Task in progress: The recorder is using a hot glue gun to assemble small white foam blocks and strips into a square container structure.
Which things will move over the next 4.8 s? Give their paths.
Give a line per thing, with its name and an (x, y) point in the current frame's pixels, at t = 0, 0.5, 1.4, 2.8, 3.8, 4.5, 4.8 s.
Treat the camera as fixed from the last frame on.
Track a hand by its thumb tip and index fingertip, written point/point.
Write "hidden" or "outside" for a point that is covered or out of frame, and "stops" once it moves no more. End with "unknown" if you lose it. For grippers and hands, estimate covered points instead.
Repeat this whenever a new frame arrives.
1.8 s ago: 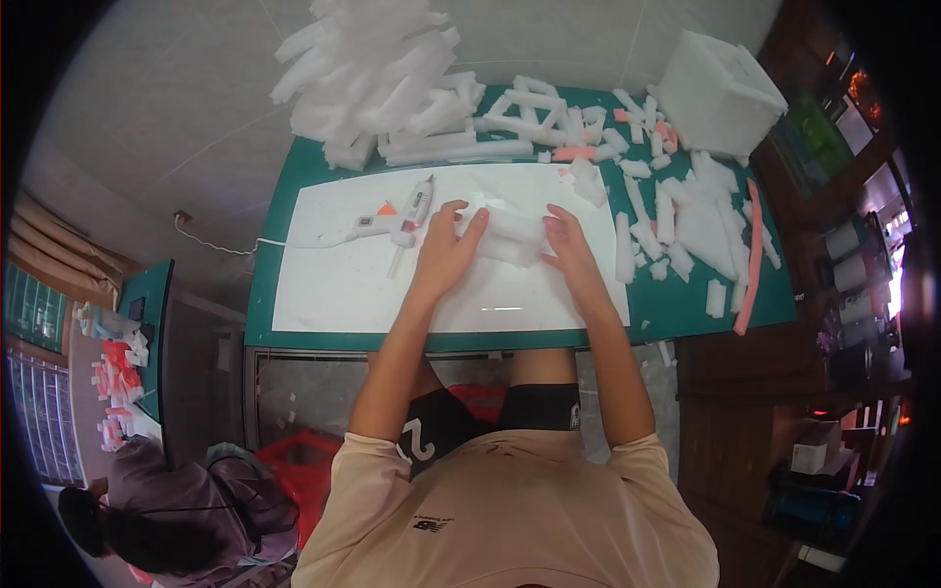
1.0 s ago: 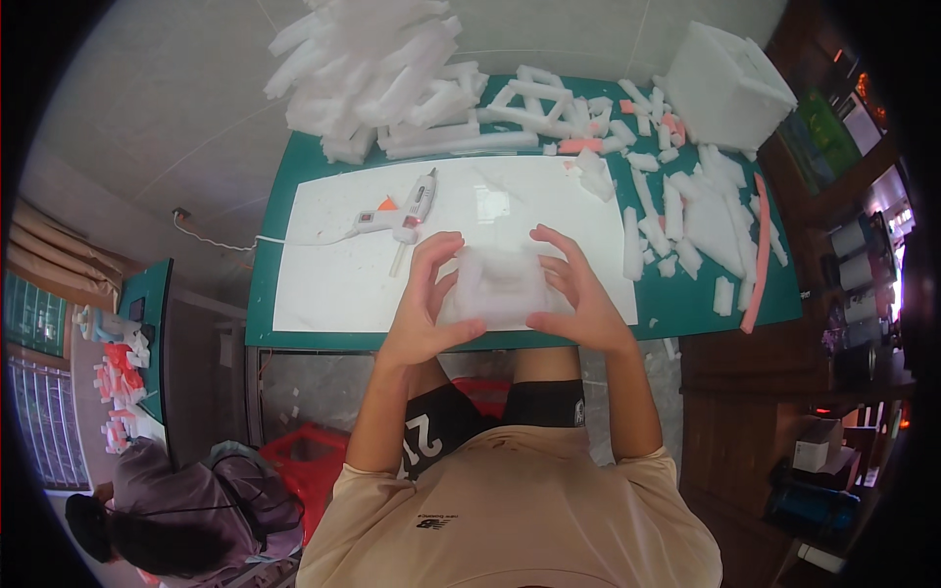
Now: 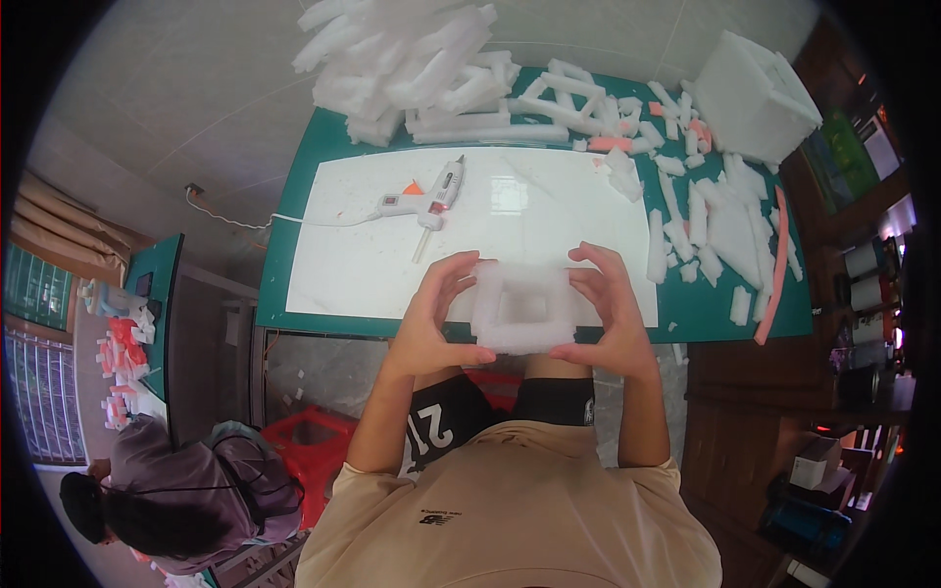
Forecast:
small square white foam frame: (523, 307) (530, 309) (529, 310) (574, 97) stops
left hand: (492, 362)/(469, 254) (501, 359)/(478, 264) (501, 354)/(475, 266) (536, 110)/(593, 92) (520, 297)/(528, 290) (522, 302)/(533, 286) (507, 302)/(510, 280)
right hand: (552, 355)/(577, 251) (558, 354)/(585, 255) (556, 358)/(580, 257) (586, 307)/(586, 287) (586, 306)/(585, 291) (584, 304)/(581, 290) (578, 307)/(573, 290)

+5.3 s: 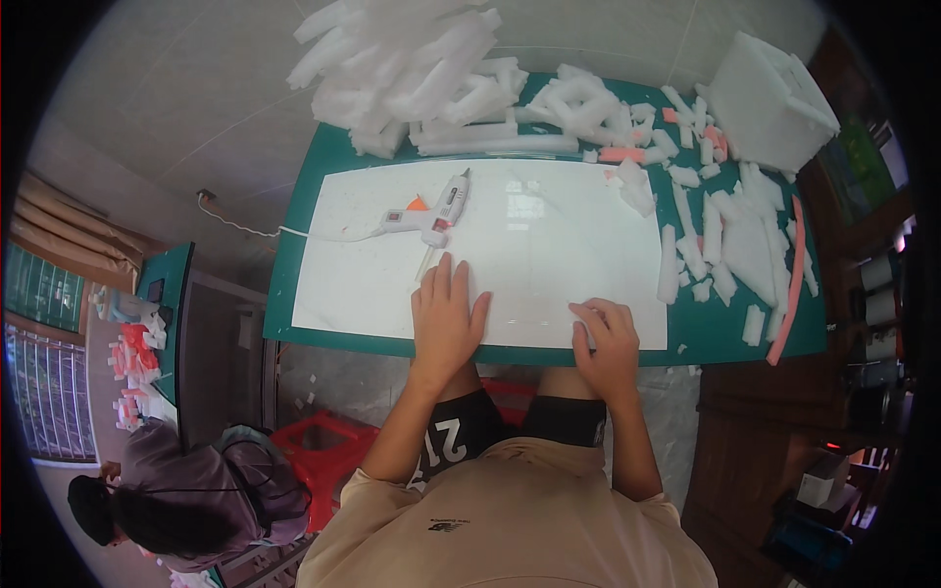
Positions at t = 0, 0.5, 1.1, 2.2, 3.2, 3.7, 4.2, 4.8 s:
left hand: (484, 298)/(463, 266) (465, 274)/(458, 257) (445, 275)/(447, 268) (448, 267)/(444, 262) (450, 264)/(445, 256) (449, 275)/(448, 274) (452, 270)/(446, 273) (442, 284)/(441, 274)

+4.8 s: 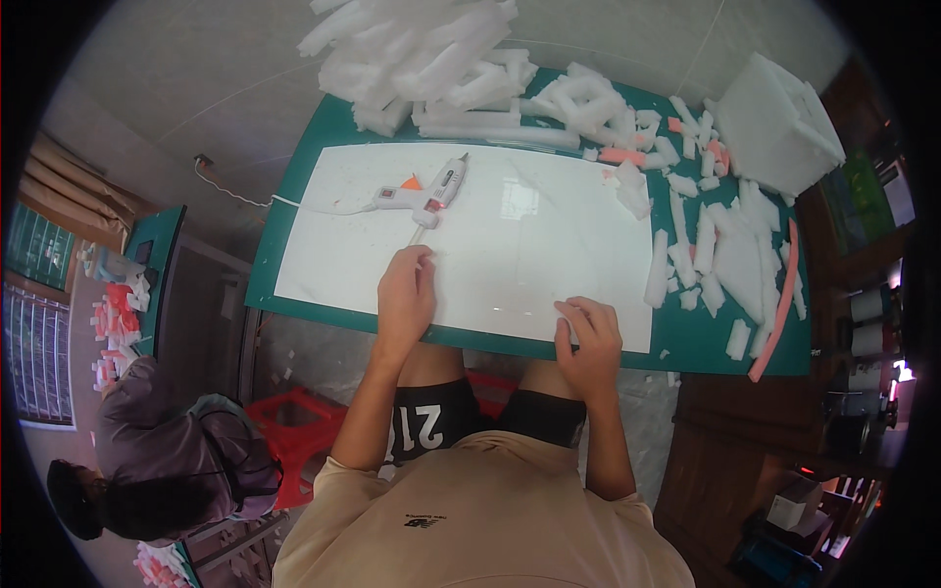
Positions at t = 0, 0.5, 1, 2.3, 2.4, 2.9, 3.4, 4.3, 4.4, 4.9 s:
left hand: (429, 265)/(428, 255) (449, 258)/(445, 258) (444, 275)/(448, 260) (445, 267)/(448, 264) (446, 270)/(448, 268) (414, 296)/(418, 287) (386, 314)/(389, 309) (356, 338)/(357, 322) (387, 324)/(386, 296) (401, 338)/(403, 324)

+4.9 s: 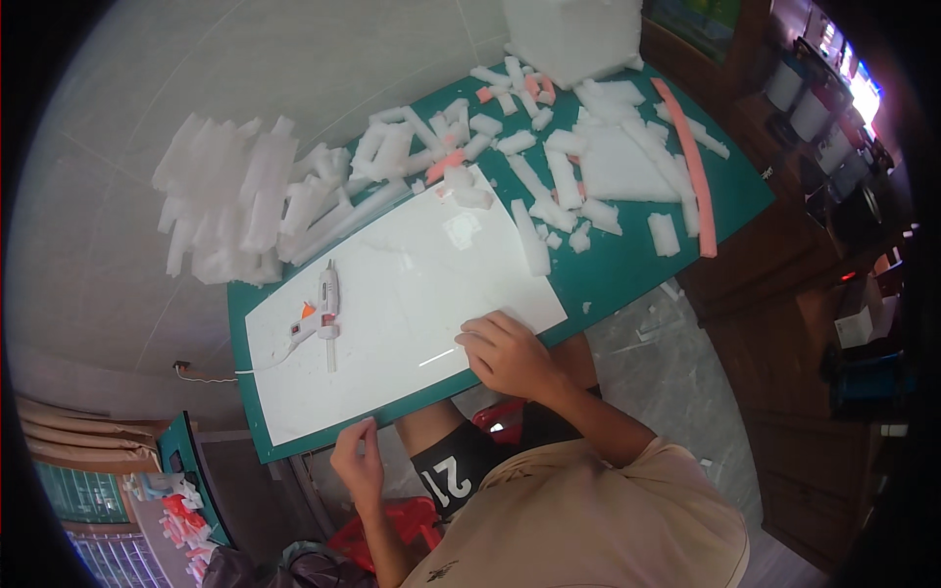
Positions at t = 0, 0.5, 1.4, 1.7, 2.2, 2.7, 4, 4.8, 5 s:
left hand: (367, 429)/(362, 419) (356, 422)/(338, 398) (347, 425)/(348, 416) (346, 421)/(347, 410) (340, 430)/(339, 420) (345, 426)/(346, 423) (445, 423)/(429, 421) (554, 385)/(557, 377) (648, 370)/(661, 352)
right hand: (477, 353)/(468, 341) (478, 352)/(467, 341) (477, 345)/(466, 336) (476, 349)/(467, 338) (477, 356)/(469, 342) (475, 357)/(465, 342) (479, 404)/(470, 406) (674, 340)/(671, 316) (640, 376)/(641, 346)

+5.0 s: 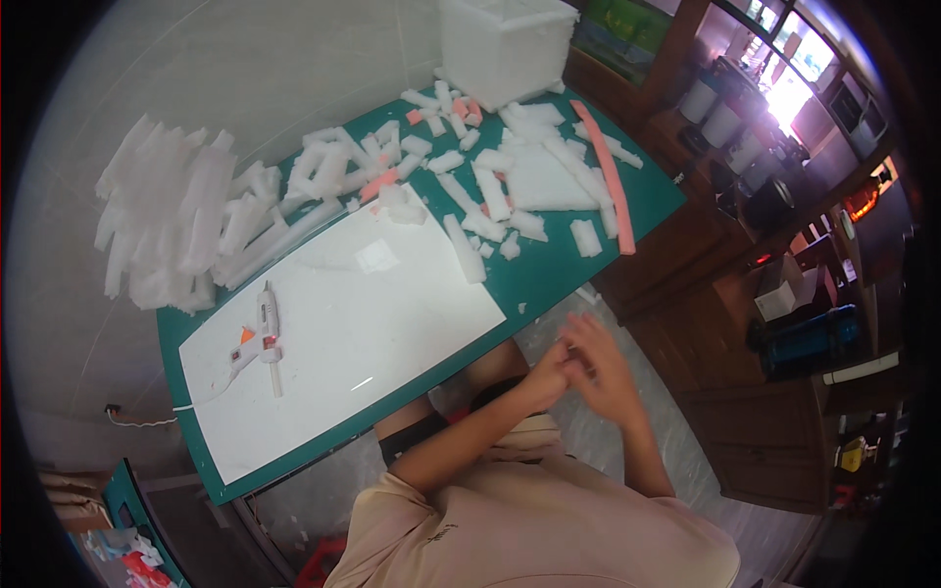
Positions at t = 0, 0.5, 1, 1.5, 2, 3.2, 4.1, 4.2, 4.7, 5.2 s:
long white foam strip: (578, 171) (578, 171) (578, 171) (578, 171) (583, 164) (450, 339) (453, 359) (454, 358) (452, 360) (451, 369)
left hand: (586, 358)/(595, 341) (587, 366)/(595, 354) (546, 376)/(551, 361) (488, 389)/(494, 381) (483, 397)/(492, 388) (448, 362)/(441, 335) (454, 371)/(444, 358) (453, 371)/(442, 359) (455, 374)/(448, 354) (443, 380)/(443, 360)
right hand: (580, 365)/(576, 338) (656, 342)/(618, 338) (626, 264)/(627, 248) (608, 212)/(619, 188) (630, 189)/(622, 186) (485, 344)/(474, 321) (483, 345)/(483, 339) (487, 342)/(487, 336) (479, 355)/(466, 341) (473, 372)/(466, 358)

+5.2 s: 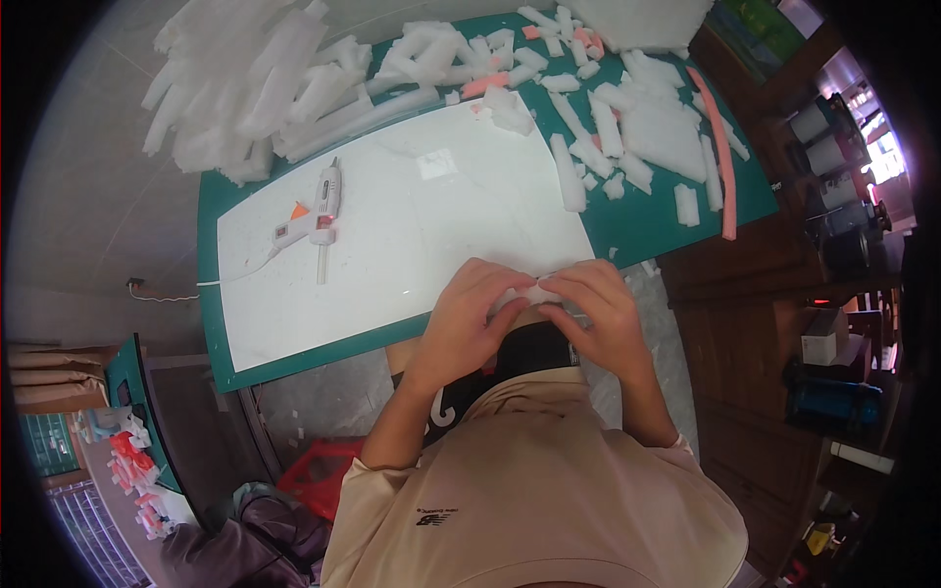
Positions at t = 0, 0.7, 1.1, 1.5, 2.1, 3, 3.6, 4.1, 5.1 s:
long white foam strip: (535, 294) (540, 288) (552, 283) (549, 277) (542, 271) (519, 266) (499, 281) (581, 103) (581, 103)
left hand: (520, 305)/(528, 282) (533, 303)/(537, 293) (540, 297)/(546, 289) (548, 300)/(549, 295) (539, 296)/(534, 299) (490, 303)/(490, 306) (452, 333)/(446, 317) (412, 318)/(405, 299) (425, 312)/(425, 304)
right hand: (554, 305)/(554, 287) (559, 299)/(560, 287) (563, 301)/(562, 291) (564, 297)/(567, 283) (554, 302)/(559, 288) (557, 289)/(564, 248) (549, 271)/(547, 259) (611, 178)/(625, 148) (717, 205)/(725, 186)

